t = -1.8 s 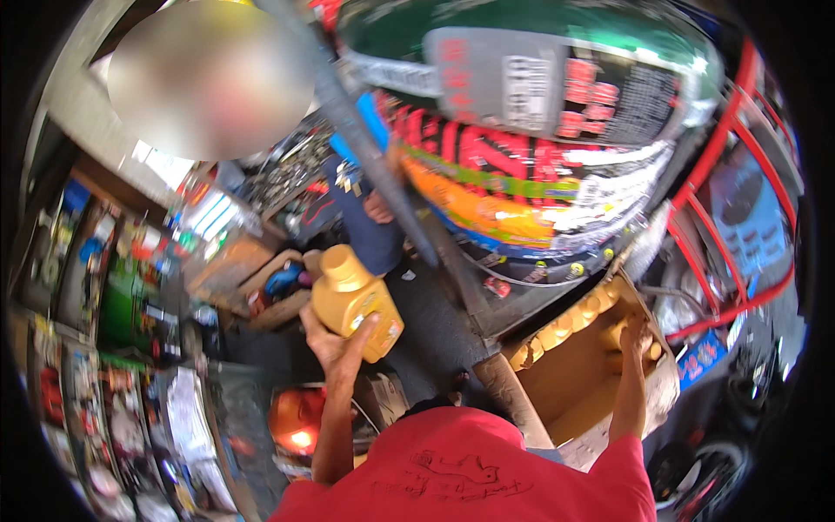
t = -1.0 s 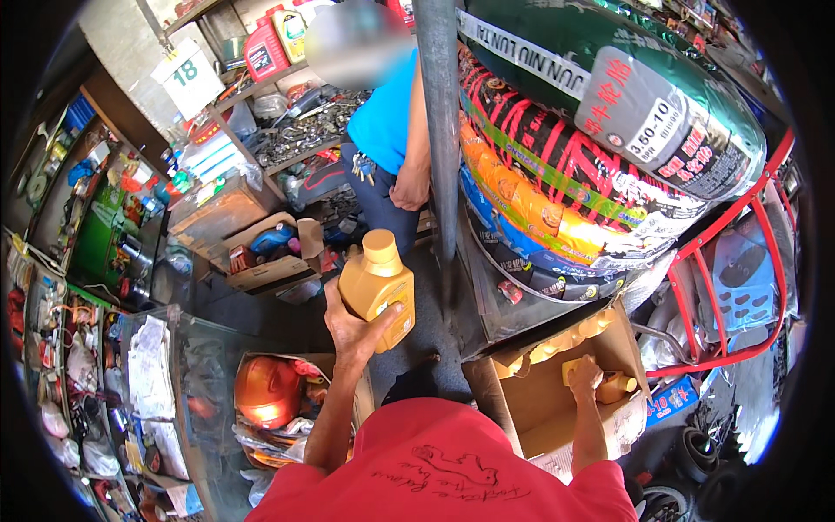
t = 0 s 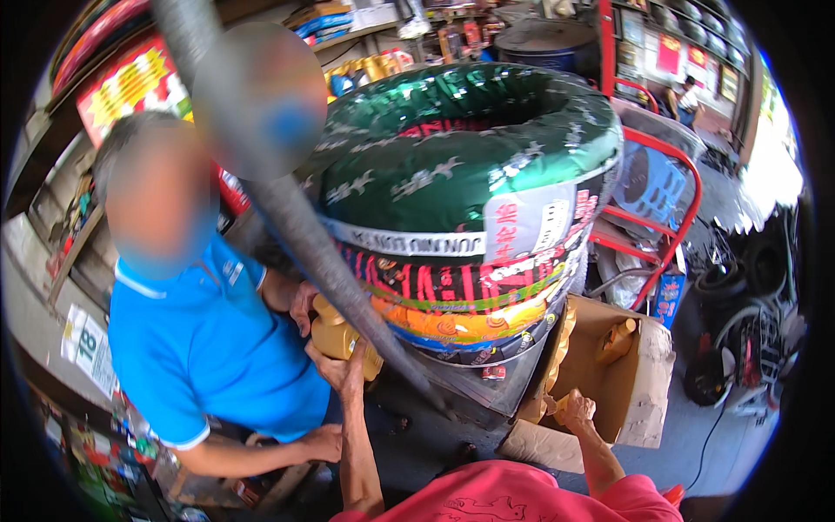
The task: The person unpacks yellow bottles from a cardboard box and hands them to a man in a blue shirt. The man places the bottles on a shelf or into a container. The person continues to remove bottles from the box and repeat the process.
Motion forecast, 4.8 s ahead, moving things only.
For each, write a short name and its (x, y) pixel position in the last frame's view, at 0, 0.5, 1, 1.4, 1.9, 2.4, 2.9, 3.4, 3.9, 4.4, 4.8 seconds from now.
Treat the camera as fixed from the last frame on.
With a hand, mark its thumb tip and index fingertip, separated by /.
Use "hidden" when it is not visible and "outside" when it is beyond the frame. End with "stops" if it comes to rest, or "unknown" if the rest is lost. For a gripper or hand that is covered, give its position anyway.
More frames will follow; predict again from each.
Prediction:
yellow plastic oil bottle: (344, 338) (319, 327) hidden hidden hidden hidden hidden hidden hidden hidden hidden
yellow plastic oil bottle: (561, 408) (566, 406) (593, 406) (605, 415) (511, 447) (424, 470) (396, 439) (376, 396) (350, 343) (348, 320) (343, 318)
yellow plastic oil bottle: (614, 342) (614, 342) (614, 342) (614, 342) (614, 342) (608, 348) (614, 353) (564, 409) (562, 411) (565, 411) (569, 411)
left hand: (362, 337)/(321, 333) (340, 311)/(307, 310) (495, 418)/(469, 402) (604, 447)/(588, 393) (512, 465)/(477, 442) (425, 477)/(376, 468) (395, 448)/(344, 431) (381, 399)/(339, 380) (354, 325)/(324, 305) (347, 310)/(320, 291) (337, 304)/(308, 289)
right hand: (559, 409)/(570, 401) (555, 407)/(571, 398) (589, 406)/(604, 402) (604, 416)/(614, 402) (592, 368)/(601, 366) (606, 345)/(615, 335) (613, 357)/(620, 342) (568, 399)/(577, 394) (563, 405)/(574, 400) (564, 408)/(569, 406) (570, 410)/(582, 410)

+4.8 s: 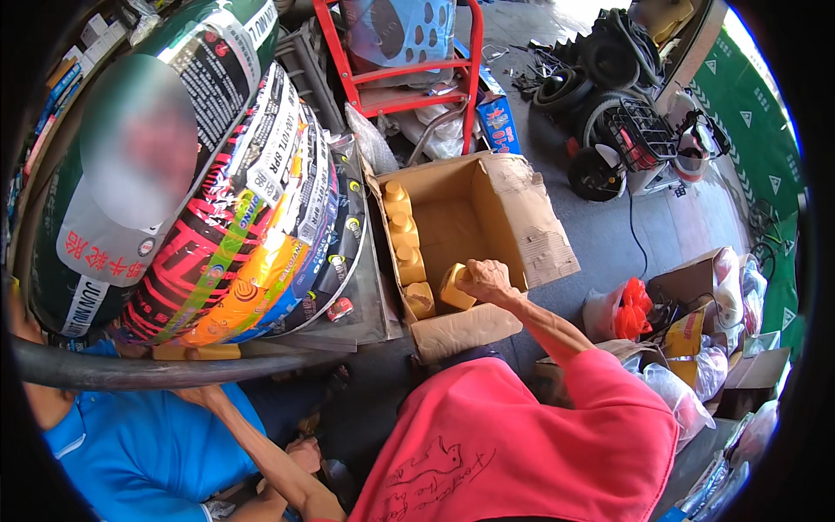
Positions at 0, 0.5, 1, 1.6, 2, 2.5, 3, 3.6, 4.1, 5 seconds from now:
yellow plastic oil bottle: (458, 287) (443, 327) (387, 392) (223, 406) (209, 370) (192, 347) (203, 355) (211, 358) (211, 381) (141, 317)
left hand: (183, 346)/(156, 353) (424, 371)/(367, 357) (421, 397)/(363, 390) (235, 400)/(199, 418) (214, 351)/(180, 371) (211, 348)/(172, 365) (212, 357)/(180, 366) (213, 355)/(184, 360) (220, 360)/(184, 371) (278, 345)/(267, 341)
right hand: (459, 284)/(473, 276) (455, 318)/(464, 297) (425, 326)/(440, 331) (422, 289)/(414, 276) (425, 286)/(433, 273) (390, 288)/(399, 279) (334, 347)/(331, 336) (343, 345)/(338, 334) (374, 288)/(377, 290) (459, 262)/(451, 255)

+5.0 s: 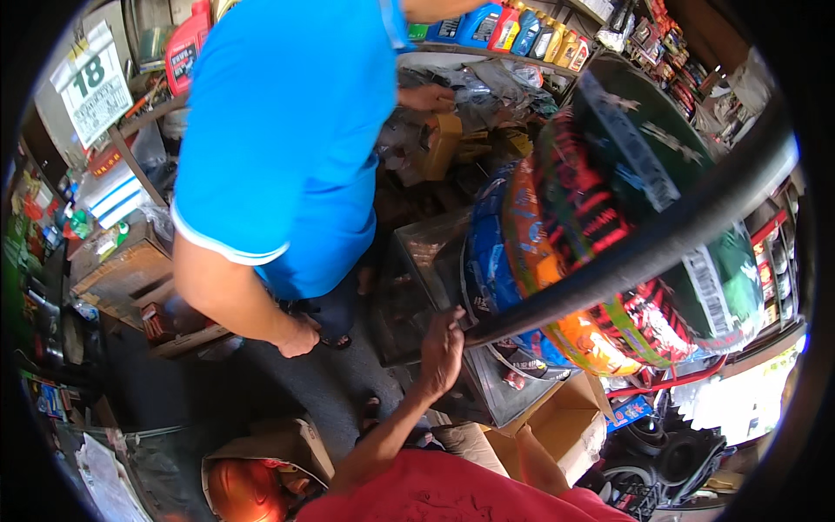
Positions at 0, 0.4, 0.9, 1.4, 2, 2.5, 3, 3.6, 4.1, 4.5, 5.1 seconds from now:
yellow plastic oil bottle: hidden hidden (512, 457) (452, 404) (441, 414) (343, 379) (346, 359) (357, 342) (353, 356) (355, 362) (348, 365)
left hand: (466, 331)/(457, 312) (479, 361)/(469, 334) (471, 385)/(449, 339) (459, 461)/(421, 397) (452, 438)/(419, 401) (361, 398)/(322, 367) (358, 375)/(327, 341) (368, 359)/(338, 323) (364, 373)/(334, 340) (366, 379)/(335, 347) (360, 380)/(329, 352)
right hand: (507, 425)/(511, 416) (520, 435)/(531, 427) (533, 456)/(551, 444) (465, 427)/(495, 387) (457, 418)/(477, 387) (509, 336)/(529, 318) (508, 327)/(535, 299) (496, 328)/(525, 305) stops

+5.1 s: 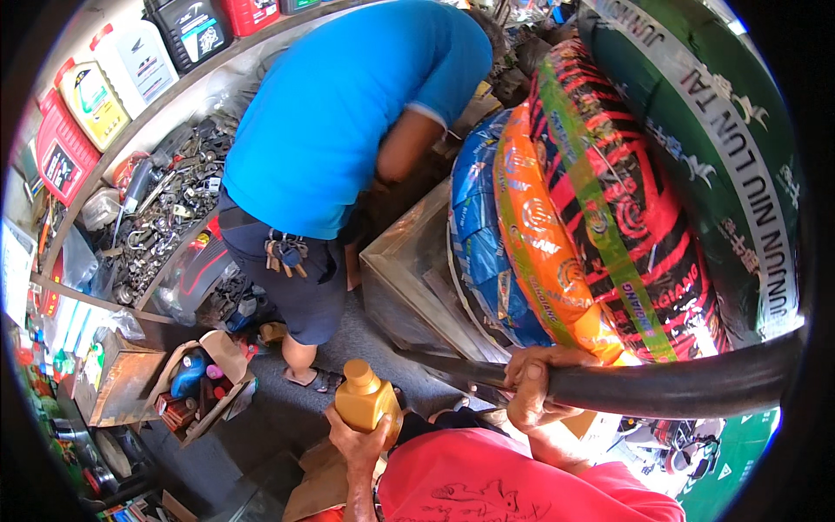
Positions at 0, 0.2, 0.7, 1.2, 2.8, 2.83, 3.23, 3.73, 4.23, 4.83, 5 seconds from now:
yellow plastic oil bottle: (368, 403) (369, 397) (373, 389) (368, 390) (384, 410) (384, 410) (378, 424) (377, 429) (382, 428) (390, 435) (390, 437)
left hand: (387, 417)/(344, 402) (390, 412)/(347, 396) (393, 404)/(353, 390) (388, 407)/(349, 392) (406, 428)/(354, 406) (407, 428)/(354, 406) (391, 435)/(337, 407) (391, 439)/(340, 420) (398, 440)/(345, 416) (412, 448)/(360, 431) (412, 450)/(361, 437)
right hand: (527, 365)/(552, 347) (529, 366)/(556, 354) (530, 368)/(556, 348) (524, 370)/(560, 358) (515, 340)/(533, 335) (511, 339)/(527, 336) (487, 341)/(500, 341) (481, 337)/(499, 337) (481, 336)/(497, 339) (455, 337)/(493, 318) (450, 334)/(492, 313)

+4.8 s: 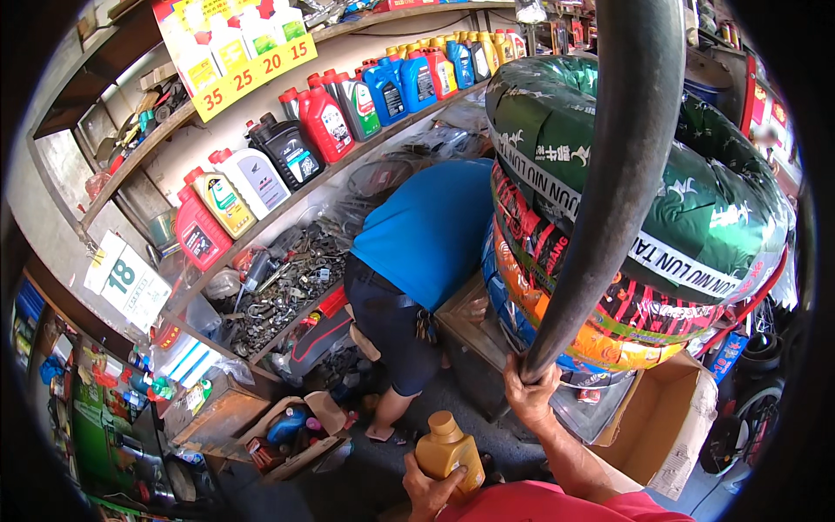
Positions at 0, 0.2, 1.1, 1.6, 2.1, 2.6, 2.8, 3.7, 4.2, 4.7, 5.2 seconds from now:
yellow plastic oil bottle: (449, 454) (448, 457) (449, 464) (451, 465) (452, 466) (452, 465) (454, 466) (455, 466) (457, 463) (452, 429) (435, 397)
left hand: (466, 466)/(425, 451) (466, 469)/(425, 456) (467, 475)/(426, 464) (468, 477)/(428, 466) (468, 478)/(429, 466) (468, 476)/(430, 466) (470, 477)/(431, 467) (471, 476)/(431, 466) (473, 475)/(436, 466) (463, 448)/(414, 420) (431, 401)/(393, 383)
right hand: (500, 366)/(528, 347) (499, 366)/(529, 345) (500, 362)/(523, 352) (501, 359)/(525, 352) (502, 358)/(523, 355) (499, 358)/(521, 354) (499, 359)/(521, 356) (499, 363)/(519, 355) (501, 363)/(520, 354) (495, 364)/(514, 353) (482, 379)/(501, 354)

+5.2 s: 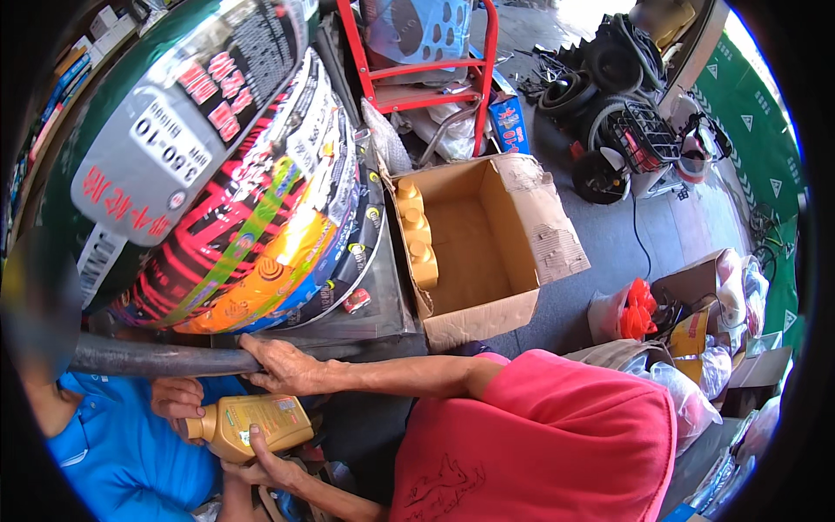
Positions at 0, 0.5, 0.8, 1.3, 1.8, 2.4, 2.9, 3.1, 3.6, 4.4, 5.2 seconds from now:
yellow plastic oil bottle: (253, 427) (156, 362) hidden hidden hidden hidden hidden hidden hidden hidden hidden
yellow plastic oil bottle: (423, 266) (423, 266) (423, 266) (421, 260) (426, 249) hidden hidden hidden (445, 285) (449, 283) (464, 343)
left hand: (249, 434)/(227, 444) (200, 417)/(189, 422) (164, 362)/(175, 371) (168, 340)/(191, 343) (174, 307)/(180, 332) (214, 298)/(208, 303) (220, 299)/(213, 314) (227, 302)/(219, 306) (200, 332)/(220, 340) (188, 350)/(218, 362) (495, 358)/(420, 338)
right hand: (255, 387)/(245, 359) (379, 397)/(380, 388) (440, 279)/(440, 267) (416, 277)/(413, 263) (417, 250)/(413, 237) (425, 234)/(427, 220) (443, 272)/(450, 257) (448, 275)/(458, 261) (439, 290)/(458, 281) (449, 283)/(466, 275) (480, 321)/(471, 293)

